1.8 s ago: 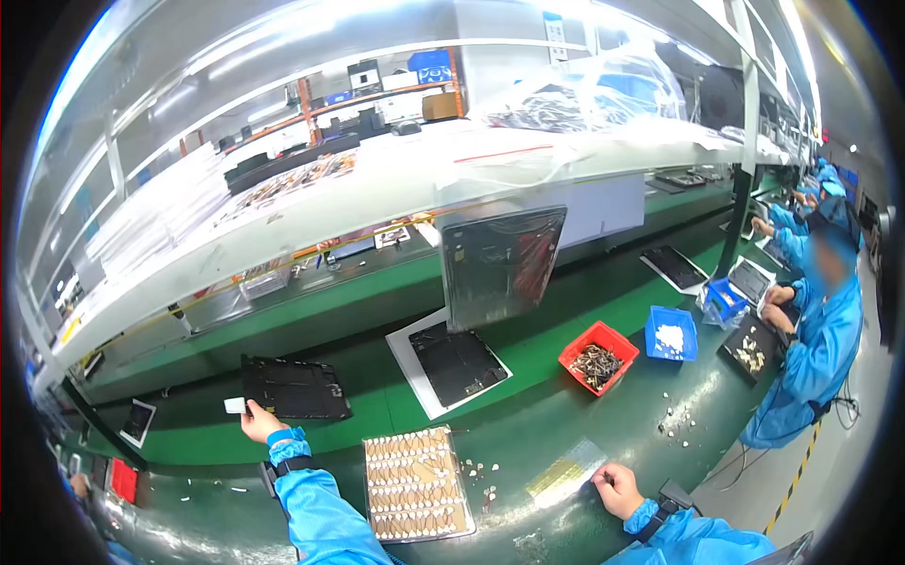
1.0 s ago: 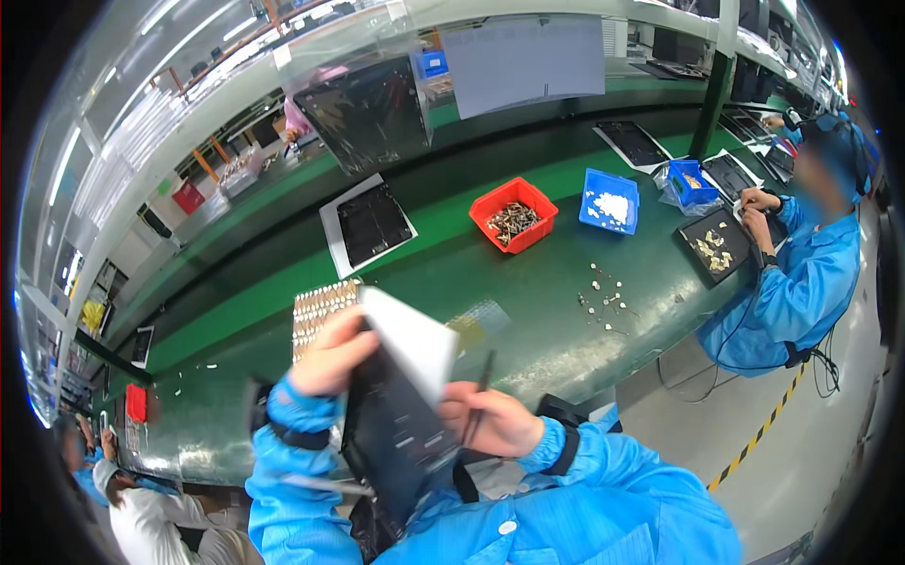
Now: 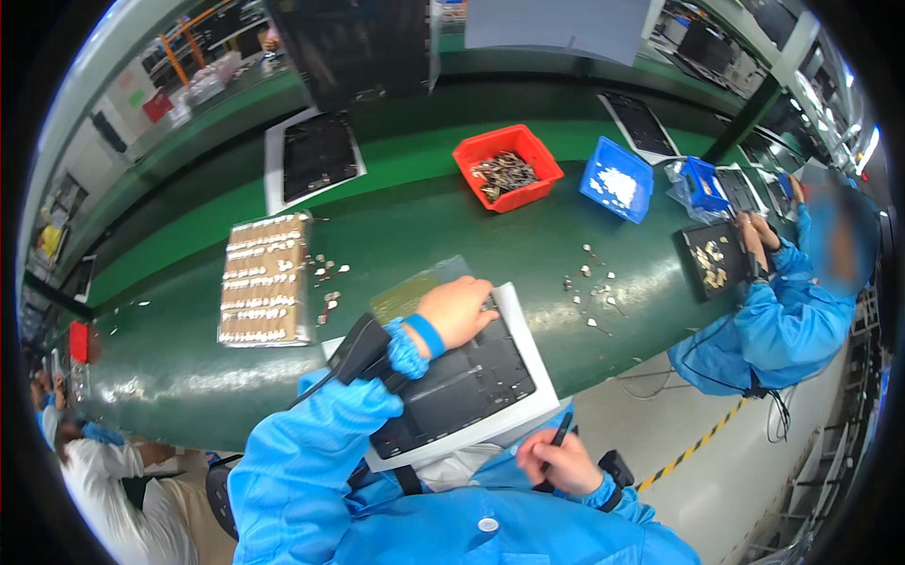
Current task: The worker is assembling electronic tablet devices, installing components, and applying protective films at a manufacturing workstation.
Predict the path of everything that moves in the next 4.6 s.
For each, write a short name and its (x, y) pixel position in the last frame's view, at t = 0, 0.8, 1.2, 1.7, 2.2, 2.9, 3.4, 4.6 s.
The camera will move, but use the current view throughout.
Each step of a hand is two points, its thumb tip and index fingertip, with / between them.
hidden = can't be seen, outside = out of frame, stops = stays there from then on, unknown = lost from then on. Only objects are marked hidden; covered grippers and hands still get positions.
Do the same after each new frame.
black tablet shell with white foam sheet: (452, 384) (458, 379) (419, 357) (419, 357) (438, 377) (448, 381) stops
black tweezers: (554, 446) (598, 327) (589, 334) (607, 361) (485, 407) (534, 231) (495, 181) (505, 291)
left hand: (491, 316)/(487, 293) (447, 350)/(465, 330) (562, 354)/(575, 342) (567, 348)/(584, 328) (406, 324)/(417, 303) (413, 341)/(419, 324) stops
right hand: (542, 444)/(528, 447) (598, 332)/(602, 328) (595, 340)/(596, 336) (598, 365)/(602, 359) (499, 408)/(500, 403) (523, 240)/(525, 229) (499, 193)/(503, 184) (494, 300)/(505, 295)

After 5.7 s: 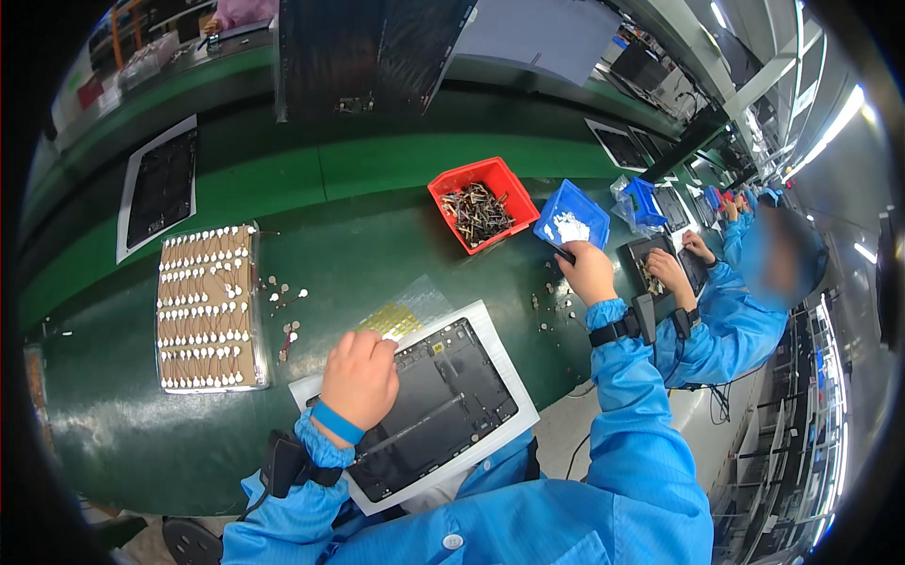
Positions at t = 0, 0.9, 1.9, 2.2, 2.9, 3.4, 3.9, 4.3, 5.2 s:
black tweezers: (561, 254) (474, 302) (462, 303) (465, 317) (471, 344) (469, 347) (469, 346) (470, 345) (577, 360)
blue bin of white scraps: (571, 219) (564, 242) stops
left hand: (388, 368)/(392, 350) (409, 381)/(409, 341) (414, 390)/(410, 340) unknown
right hand: (562, 259)/(564, 250) (439, 314)/(446, 296) (432, 312)/(445, 305) unknown

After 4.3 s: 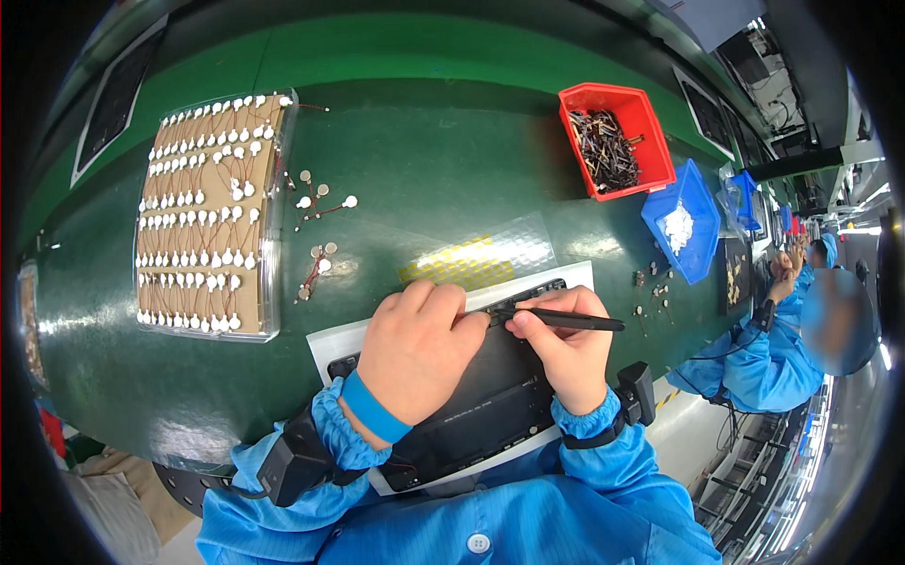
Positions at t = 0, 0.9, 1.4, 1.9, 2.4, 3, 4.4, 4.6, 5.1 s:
black tablet shell with white foam sheet: (474, 391) (548, 442) (388, 57) (271, 41) outside stops
black tweezers: (566, 319) (676, 374) (650, 322) (616, 321) (636, 321) (662, 351) (621, 288) (624, 287) (643, 248)
left hand: (460, 336)/(476, 321) (473, 336)/(454, 330) (303, 20)/(309, 33) (211, 23)/(213, 18) (407, 236)/(410, 196) (438, 390)/(442, 342) (604, 285)/(619, 281) (598, 302)/(614, 296) (621, 256)/(617, 244)
right hand: (518, 318)/(538, 315) (661, 346)/(680, 352) (637, 298)/(648, 304) (592, 303)/(611, 302) (612, 302)/(632, 301) (653, 334)/(651, 332) (624, 290)/(628, 285) (624, 291)/(628, 286) (625, 252)/(620, 257)

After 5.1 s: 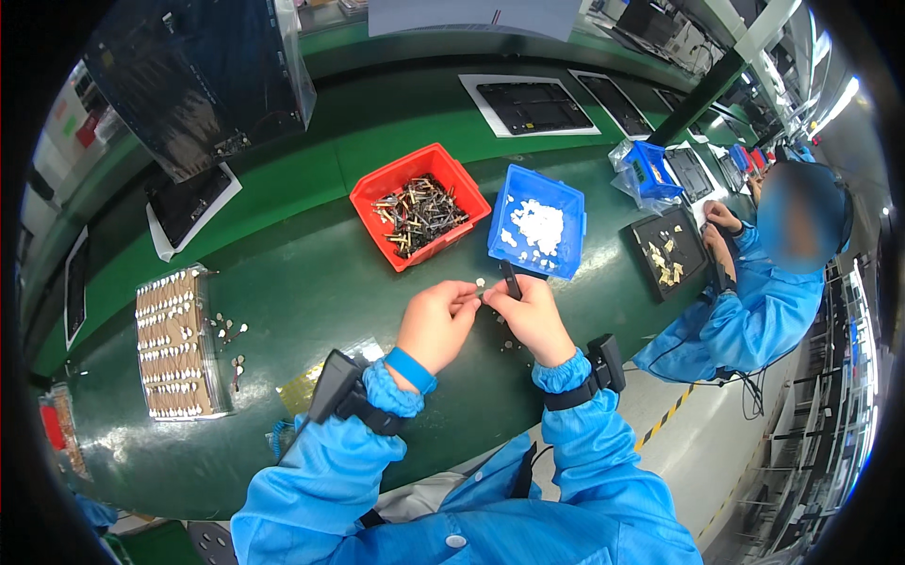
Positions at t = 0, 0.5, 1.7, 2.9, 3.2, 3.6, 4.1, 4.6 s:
black tweezers: (511, 281) (515, 315) (540, 329) (526, 305) (530, 306) (538, 304) (545, 312) (539, 336)
left hand: (476, 301)/(474, 290) (477, 292)/(474, 282) (479, 307)/(479, 303) (492, 337)/(502, 316) (496, 334)/(499, 318) (496, 340)/(494, 333) (498, 340)/(495, 337) (499, 340)/(500, 339)
right hand: (488, 293)/(490, 298) (504, 321)/(512, 314) (520, 333)/(521, 323) (523, 308)/(527, 302) (528, 310)/(533, 307) (536, 308)/(538, 302) (540, 312)/(537, 302) (538, 333)/(533, 324)

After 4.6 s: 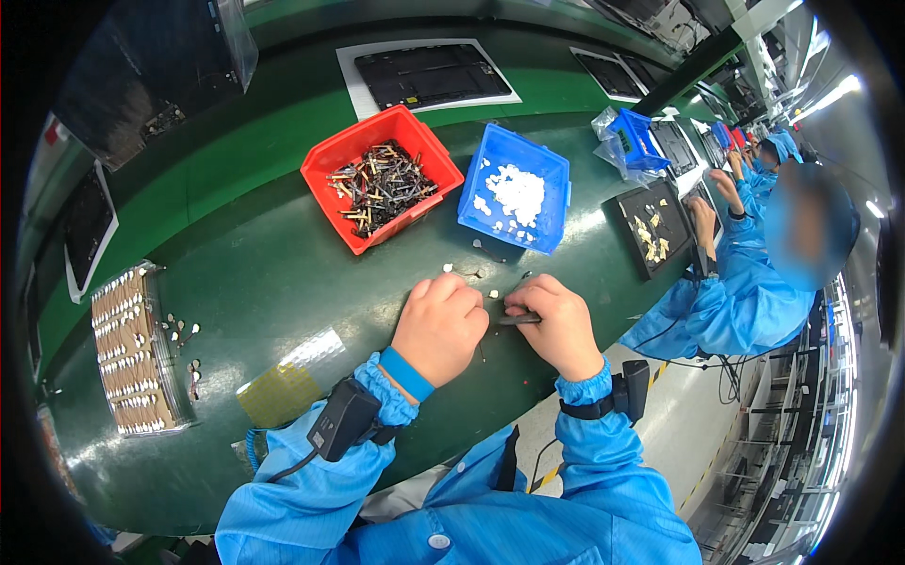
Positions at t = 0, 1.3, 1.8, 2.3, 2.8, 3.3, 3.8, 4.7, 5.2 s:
black tablet shell with white foam sheet: (428, 76) (428, 76) (428, 76) (428, 76) (428, 76) (428, 76) (428, 76) (300, 112) (105, 312)
black tweezers: (519, 319) (563, 309) (569, 314) (539, 322) (591, 343) (546, 397) (506, 359) (471, 350) (472, 324)
left hand: (475, 325)/(476, 325) (468, 319)/(483, 312) (492, 324)/(497, 313) (485, 318)/(493, 309) (520, 358)/(521, 335) (490, 427)/(491, 357) (306, 230)/(313, 223) (246, 125)/(215, 150) (70, 299)/(72, 283)
right hand: (517, 315)/(512, 305) (522, 309)/(528, 310) (529, 311)/(530, 314) (521, 316)/(527, 312) (537, 347)/(534, 321) (498, 442)/(491, 412) (454, 353)/(458, 353) (439, 338)/(445, 338) (443, 313)/(449, 320)

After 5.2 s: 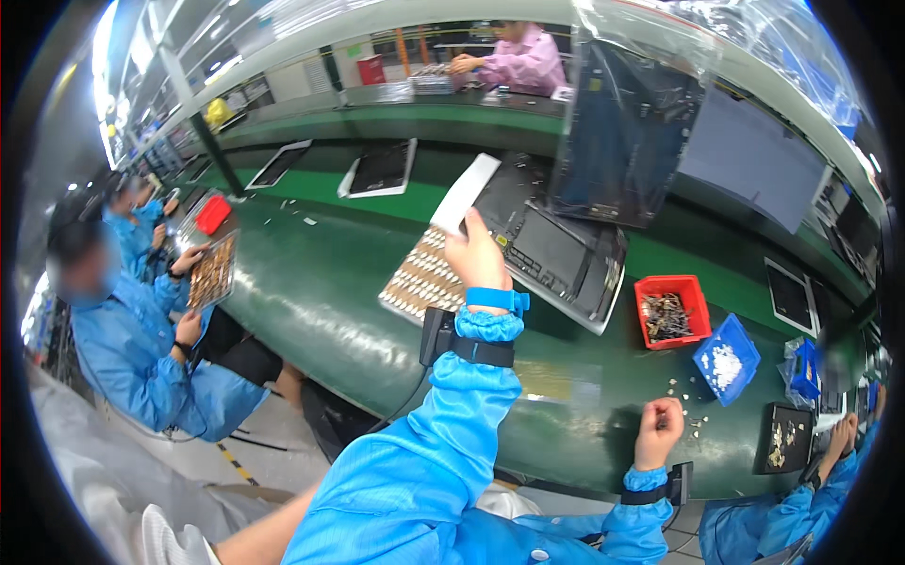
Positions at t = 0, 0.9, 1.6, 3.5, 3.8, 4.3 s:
black tablet shell with white foam sheet: (544, 247) (501, 445) (516, 431) (542, 432) (538, 441) (533, 440)
black tweezers: (660, 421) (700, 443) (612, 448) hidden hidden (596, 379)
red bin of flex cables: (670, 311) (670, 311) (670, 311) (687, 317) (647, 300) (618, 287)
left hand: (468, 208)/(466, 202) (577, 343)/(583, 343) (508, 324)/(519, 299) (526, 401)/(518, 381) (526, 406)/(515, 390) (533, 403)/(520, 392)
right hand: (650, 405)/(651, 411) (688, 417)/(688, 419) (605, 441)/(606, 440) (674, 360)/(678, 354) (633, 328)/(641, 322) (594, 385)/(598, 372)

